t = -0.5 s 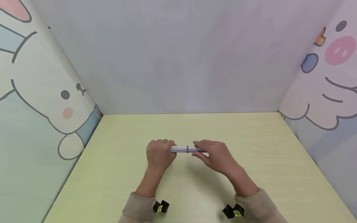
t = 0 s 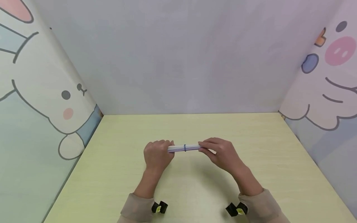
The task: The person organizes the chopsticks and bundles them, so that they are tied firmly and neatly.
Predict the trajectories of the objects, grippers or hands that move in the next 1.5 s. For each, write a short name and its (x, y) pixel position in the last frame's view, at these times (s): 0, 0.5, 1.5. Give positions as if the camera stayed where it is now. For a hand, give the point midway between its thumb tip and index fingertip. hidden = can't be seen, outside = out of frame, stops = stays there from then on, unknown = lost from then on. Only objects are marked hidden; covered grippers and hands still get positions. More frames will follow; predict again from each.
right hand: (199, 149) (205, 148) (209, 149)

